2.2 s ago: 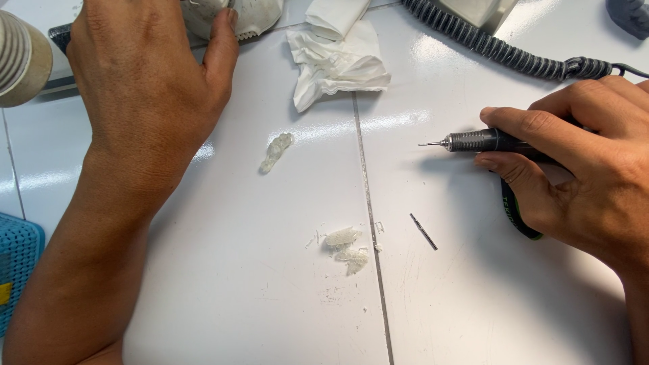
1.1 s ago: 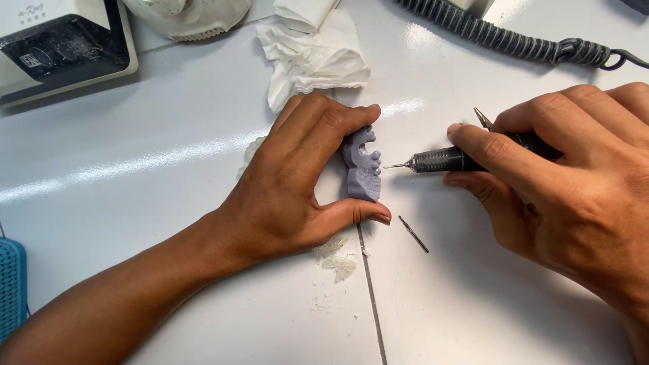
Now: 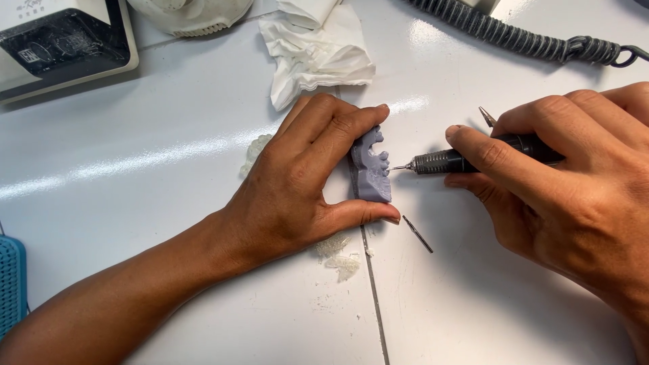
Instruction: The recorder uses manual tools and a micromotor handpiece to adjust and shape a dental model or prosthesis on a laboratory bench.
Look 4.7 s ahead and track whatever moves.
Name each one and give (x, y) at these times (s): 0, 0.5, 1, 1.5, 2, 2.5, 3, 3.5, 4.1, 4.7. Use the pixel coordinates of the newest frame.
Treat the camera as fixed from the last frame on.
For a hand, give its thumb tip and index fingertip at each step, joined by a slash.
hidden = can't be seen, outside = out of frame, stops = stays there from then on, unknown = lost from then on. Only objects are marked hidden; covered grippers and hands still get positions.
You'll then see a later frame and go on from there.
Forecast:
black micromotor handpiece: (477, 158) (482, 159) (481, 160) (514, 132) (541, 146) (632, 136) (558, 138) (563, 150) (564, 106) (576, 97)
purple-grey dental model: (371, 166) (374, 167) (376, 168) (378, 164) (390, 169) hidden hidden hidden (384, 174) (384, 174)
thin silver bur: (398, 168) (400, 169) (400, 169) (424, 132) (452, 181) hidden hidden hidden hidden (499, 124)
left hand: (395, 230)/(387, 115) (398, 231)/(388, 117) (399, 230)/(387, 117) (392, 226)/(390, 115) (439, 222)/(436, 137) (552, 89)/(554, 88) (522, 120)/(515, 84) (523, 106)/(504, 103) (459, 74)/(513, 45) (423, 19)/(481, 36)
right hand: (453, 180)/(457, 138) (455, 178)/(458, 139) (455, 180)/(460, 137) (476, 155)/(506, 103) (496, 159)/(549, 117) (555, 150)/(644, 107) (515, 159)/(601, 144) (525, 166)/(589, 160) (551, 146)/(596, 132) (566, 124)/(620, 114)

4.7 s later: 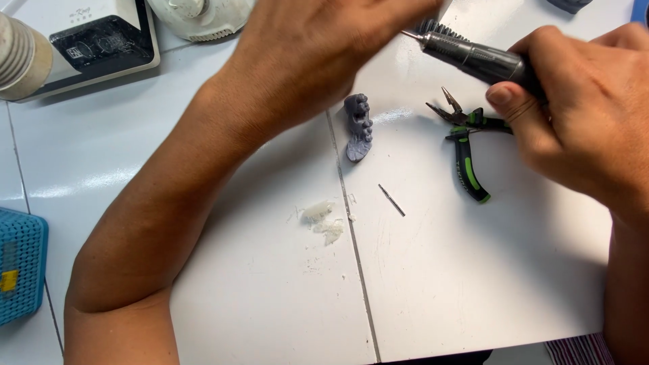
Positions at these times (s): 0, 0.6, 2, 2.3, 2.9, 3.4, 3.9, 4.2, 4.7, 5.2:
black micromotor handpiece: (489, 64) (513, 40) (492, 46) (489, 44) (486, 43) (491, 39) (490, 53) (491, 57) (499, 56) (496, 58)
thin silver bur: (408, 33) (379, 63) stops
dark-tipped metal bur: (391, 200) (391, 200) (396, 33) (399, 36) (398, 36) (393, 24) (407, 35) (407, 43) (425, 47) (412, 42)
left hand: (370, 4)/(408, 11) (417, 146)/(430, 146) (364, 33)/(381, 17) (373, 33)/(394, 8) (379, 37)/(384, 26) (376, 51)/(383, 1) (387, 40)/(384, 40) (390, 46)/(386, 45) (402, 43)/(393, 48) (397, 44)/(398, 36)
right hand: (486, 84)/(521, 74) (515, 68)/(543, 53) (490, 73)/(522, 42) (481, 69)/(520, 38) (491, 77)/(523, 44) (487, 62)/(519, 27) (474, 76)/(520, 26) (466, 79)/(506, 42) (512, 45)/(512, 52) (472, 76)/(500, 37)

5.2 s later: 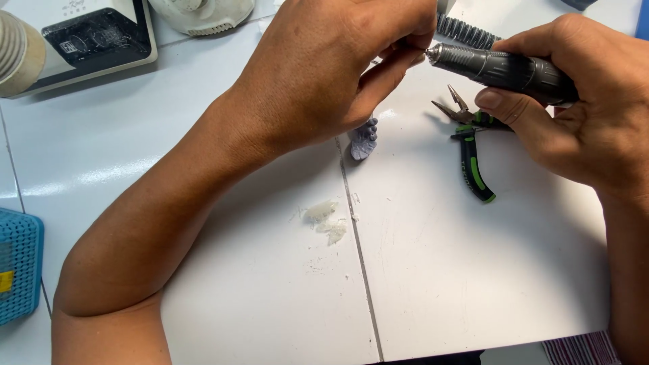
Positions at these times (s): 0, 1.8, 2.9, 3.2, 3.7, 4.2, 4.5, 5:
black micromotor handpiece: (504, 71) (630, 76) (506, 89) (497, 103) (489, 105) (487, 111) (489, 114) (480, 110)
purple-grey dental model: (363, 136) (373, 130) (373, 154) (372, 153) (372, 155) (373, 156) (373, 154) (369, 147)
dark-tipped metal bur: (423, 52) (594, 165) (406, 146) (395, 150) (392, 151) (392, 153) (393, 154) (391, 149)
left hand: (410, 52)/(413, 45) (389, 183)/(385, 95) (383, 201)/(392, 114) (385, 200)/(386, 118) (385, 204)/(383, 120) (385, 204)/(381, 120) (386, 204)/(382, 121) (384, 197)/(368, 123)
right hand: (479, 87)/(510, 51) outside/(593, 69) (483, 65)/(487, 94) (458, 82)/(479, 87) (447, 87)/(475, 86) (441, 92)/(478, 90) (441, 99)/(479, 93) (453, 111)/(468, 99)

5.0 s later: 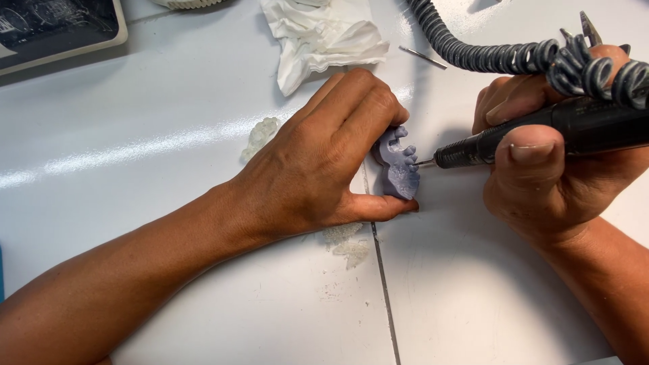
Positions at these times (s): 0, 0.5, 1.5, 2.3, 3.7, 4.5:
black micromotor handpiece: (553, 132) (542, 132) (542, 138) (536, 142) (534, 144) (514, 102)
purple-grey dental model: (399, 164) (399, 164) (400, 167) (400, 168) (397, 167) (382, 151)
dark-tipped metal bur: (423, 163) (425, 164) (423, 166) (423, 167) (421, 167) (410, 152)
left hand: (409, 217)/(400, 133) (412, 218)/(398, 135) (412, 222)/(397, 140) (413, 221)/(398, 140) (409, 218)/(400, 137) (411, 203)/(399, 113)
right hand: (519, 132)/(533, 108) (525, 131)/(529, 111) (513, 150)/(533, 110) (520, 150)/(514, 122) (511, 154)/(507, 123) (527, 97)/(513, 66)

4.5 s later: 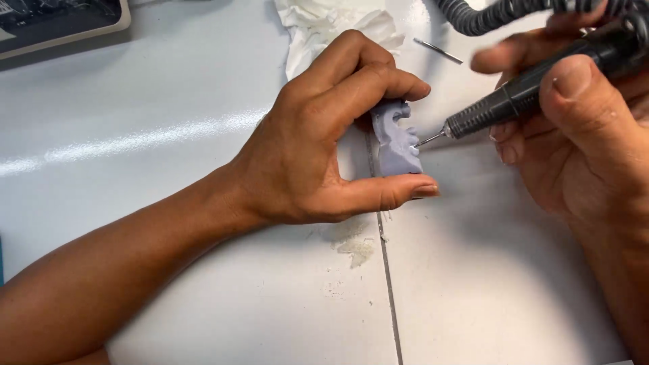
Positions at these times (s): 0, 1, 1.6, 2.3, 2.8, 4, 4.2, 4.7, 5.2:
black micromotor handpiece: (548, 83) (552, 64) (562, 98) (567, 119) (567, 138) (559, 129) stops
purple-grey dental model: (396, 140) (395, 143) (394, 157) (403, 161) (411, 168) (414, 169) stops
dark-tipped metal bur: (428, 140) (419, 125) (431, 141) (439, 143) (443, 154) (437, 151) (435, 153) stops
left hand: (426, 195)/(416, 98) (423, 204)/(415, 111) (408, 190)/(407, 137) (425, 221)/(413, 134) (426, 231)/(418, 140) (429, 232)/(417, 143) (428, 233)/(416, 143) (430, 235)/(416, 145) (428, 233)/(414, 148)
right hand: (564, 77)/(548, 43) (508, 98)/(515, 32) (526, 91)/(551, 73) (557, 119)/(557, 104) (549, 140)/(530, 108) (515, 130)/(538, 112) (520, 128)/(539, 111) (507, 123)/(529, 104) (515, 120)/(537, 98)

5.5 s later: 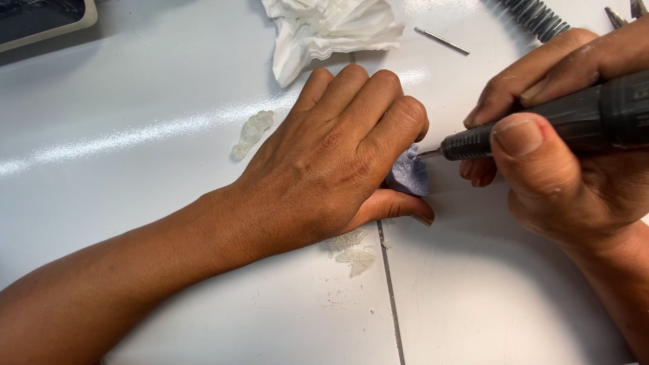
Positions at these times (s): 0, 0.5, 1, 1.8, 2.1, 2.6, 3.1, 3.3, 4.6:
black micromotor handpiece: (560, 122) (561, 131) (576, 110) (566, 114) (560, 119) (563, 120) (589, 61) (591, 59) (594, 56)
purple-grey dental model: (410, 169) (408, 171) (408, 170) (409, 169) (409, 169) (410, 170) (401, 161) (410, 145) (411, 143)
dark-tipped metal bur: (427, 153) (426, 157) (441, 145) (433, 150) (429, 151) (429, 152) (465, 120) (464, 117) (463, 105)
left hand: (424, 233)/(413, 141) (425, 233)/(415, 143) (426, 226)/(410, 140) (425, 225)/(410, 140) (424, 227)/(410, 142) (424, 227)/(413, 142) (414, 213)/(417, 134) (413, 184)/(425, 111) (404, 169)/(429, 116)
right hand: (505, 120)/(530, 90) (498, 128)/(542, 85) (547, 112)/(545, 97) (526, 121)/(536, 101) (508, 121)/(533, 102) (512, 118)/(528, 96) (612, 27)/(574, 79) (615, 26)/(575, 83) (618, 23)/(577, 71)

